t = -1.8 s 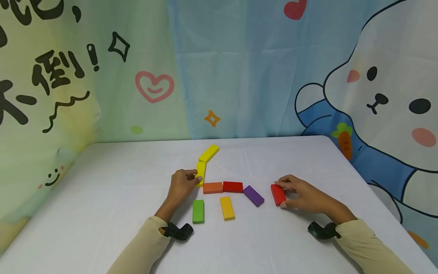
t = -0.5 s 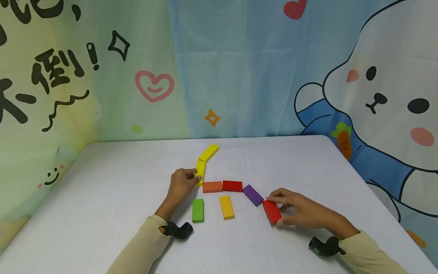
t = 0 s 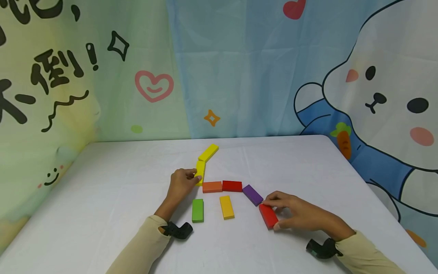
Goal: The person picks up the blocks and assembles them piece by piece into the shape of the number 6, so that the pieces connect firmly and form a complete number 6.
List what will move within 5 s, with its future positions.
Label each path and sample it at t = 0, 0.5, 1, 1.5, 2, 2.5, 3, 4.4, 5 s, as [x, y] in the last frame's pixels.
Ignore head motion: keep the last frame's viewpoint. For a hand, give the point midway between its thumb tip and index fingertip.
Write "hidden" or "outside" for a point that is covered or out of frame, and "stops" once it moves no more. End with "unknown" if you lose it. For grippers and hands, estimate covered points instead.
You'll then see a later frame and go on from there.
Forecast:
red block: [268, 216] [266, 217] [265, 216] [265, 215] [265, 216] [265, 214] [266, 207] stops
green block: [198, 210] [198, 210] [198, 210] [198, 210] [198, 210] [198, 210] [198, 210] [200, 210] [195, 201]
left hand: [205, 172] [205, 172] [205, 172] [205, 172] [205, 172] [201, 169] [198, 183] [210, 202] [201, 190]
right hand: [269, 213] [267, 215] [267, 214] [267, 214] [267, 213] [269, 212] [262, 201] [228, 202] [229, 205]

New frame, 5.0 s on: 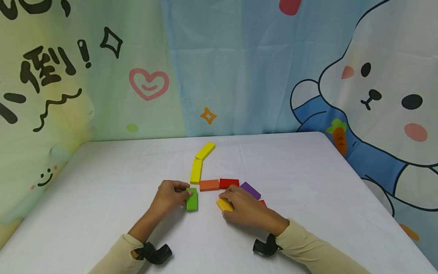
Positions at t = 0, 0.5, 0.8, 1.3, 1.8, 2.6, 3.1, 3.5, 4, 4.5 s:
golden yellow block: [224, 205] [224, 205] [223, 206] [218, 208] [209, 212] [206, 211] stops
right hand: [226, 203] [228, 203] [227, 204] [220, 204] [213, 208] [209, 208] stops

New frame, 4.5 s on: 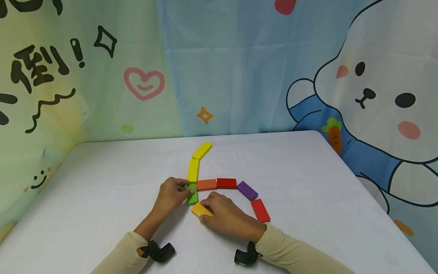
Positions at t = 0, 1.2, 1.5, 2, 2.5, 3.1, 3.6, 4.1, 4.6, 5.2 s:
left hand: [198, 186] [205, 204] [206, 201] stops
right hand: [206, 209] [208, 212] [208, 213] [208, 212] [209, 213] [224, 204] [250, 205] [261, 209] stops

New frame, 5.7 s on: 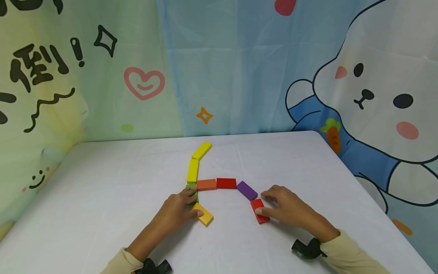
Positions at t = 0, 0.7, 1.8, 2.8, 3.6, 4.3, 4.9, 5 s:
red block: [260, 211] [265, 205] [260, 205] [239, 218] [227, 223] stops
right hand: [262, 202] [265, 204] [261, 204] [239, 216] [228, 222] stops

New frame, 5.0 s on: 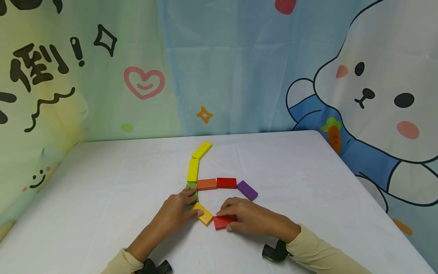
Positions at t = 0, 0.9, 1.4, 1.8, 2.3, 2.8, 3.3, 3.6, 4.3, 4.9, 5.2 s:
purple block: [248, 190] [247, 191] [248, 192] [248, 192] [247, 194] [246, 197] [242, 202] stops
right hand: [227, 220] [249, 191] [249, 191] [249, 191] [248, 193] [246, 194] [241, 200] [240, 201] [242, 203] [242, 180] [238, 178]

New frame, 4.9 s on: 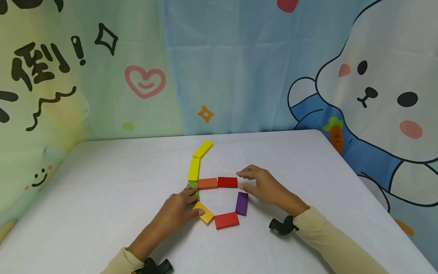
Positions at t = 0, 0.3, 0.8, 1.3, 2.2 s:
right hand: [243, 179] [239, 178] [235, 180] [236, 181] [236, 185]

